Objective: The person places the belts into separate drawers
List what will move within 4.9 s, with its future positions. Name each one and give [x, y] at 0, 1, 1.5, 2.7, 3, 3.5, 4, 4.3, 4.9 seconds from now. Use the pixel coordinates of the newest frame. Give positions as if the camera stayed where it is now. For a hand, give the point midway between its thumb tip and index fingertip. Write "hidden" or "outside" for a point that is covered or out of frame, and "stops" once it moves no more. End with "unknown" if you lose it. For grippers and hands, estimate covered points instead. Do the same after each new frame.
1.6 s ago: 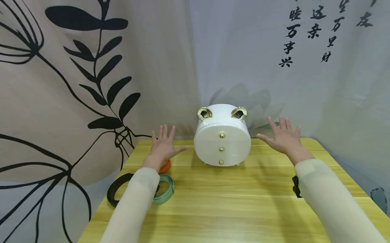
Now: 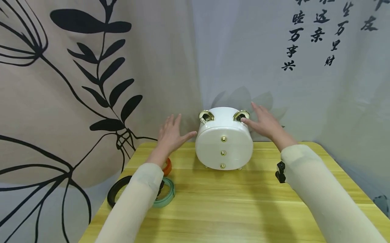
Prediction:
left hand: [184, 123] [202, 118] [209, 123] [219, 139] [219, 140] stops
right hand: [244, 110] [242, 108] [239, 110] [234, 111] [234, 112] stops

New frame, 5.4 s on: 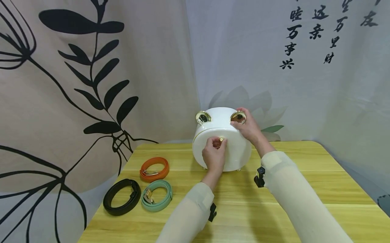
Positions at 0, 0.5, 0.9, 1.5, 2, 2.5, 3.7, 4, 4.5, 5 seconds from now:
white top drawer with gold knob: [221, 137] [221, 137] [221, 138] [221, 140] [221, 142] [221, 144] stops
left hand: [219, 139] [219, 140] [219, 142] [219, 146] [220, 148] [219, 151] [214, 155] [213, 157] [215, 154] [211, 155]

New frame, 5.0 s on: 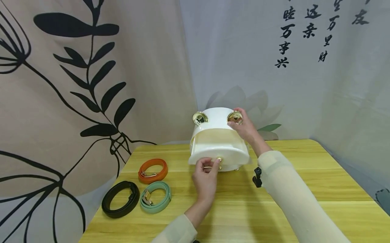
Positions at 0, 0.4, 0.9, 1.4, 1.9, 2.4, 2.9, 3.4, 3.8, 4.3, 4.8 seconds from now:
coiled black belt: [121, 199] [121, 199] [121, 199] [121, 199] [121, 199] [121, 199] [121, 199] [121, 199] [121, 199] [130, 196] [128, 198]
left hand: [212, 160] [207, 159] [197, 159] [177, 157] [164, 158] [148, 162] [129, 172] [114, 183] [107, 192] [106, 197] [103, 201]

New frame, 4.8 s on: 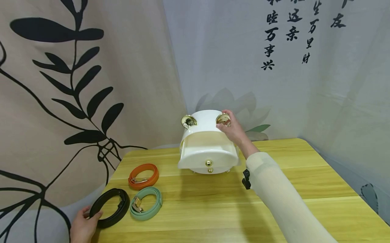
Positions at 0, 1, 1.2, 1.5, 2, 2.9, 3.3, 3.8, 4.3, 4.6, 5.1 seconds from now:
coiled black belt: [110, 208] [110, 208] [110, 208] [111, 207] [110, 197] [133, 178] [140, 168] [146, 155] [157, 147] [165, 143] [183, 140]
left hand: [90, 210] [90, 215] [90, 215] [89, 212] [90, 200] [114, 177] [121, 167] [129, 152] [139, 141] [148, 137] [166, 134]

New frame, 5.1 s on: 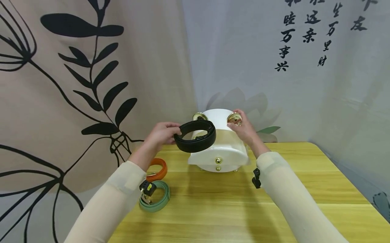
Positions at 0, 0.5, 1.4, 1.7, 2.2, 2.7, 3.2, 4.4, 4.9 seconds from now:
coiled black belt: [195, 136] [205, 139] [211, 140] [213, 140] [216, 139] stops
left hand: [178, 130] [188, 132] [192, 135] [194, 136] [197, 136] [197, 136] [195, 135] [192, 130] [191, 124]

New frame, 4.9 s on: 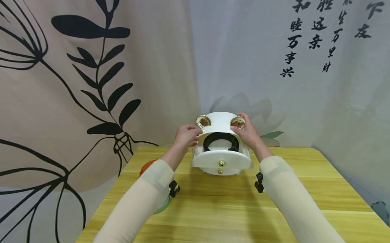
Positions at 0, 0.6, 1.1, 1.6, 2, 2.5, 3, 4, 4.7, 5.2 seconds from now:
white top drawer with gold knob: [221, 155] [221, 155] [221, 155] [221, 155] [221, 155] [221, 155] [221, 155] [227, 155] [226, 151] [224, 145]
left hand: [198, 131] [204, 133] [206, 133] [205, 140] [210, 152] [219, 162] [223, 167] [225, 165] [223, 158] [222, 152]

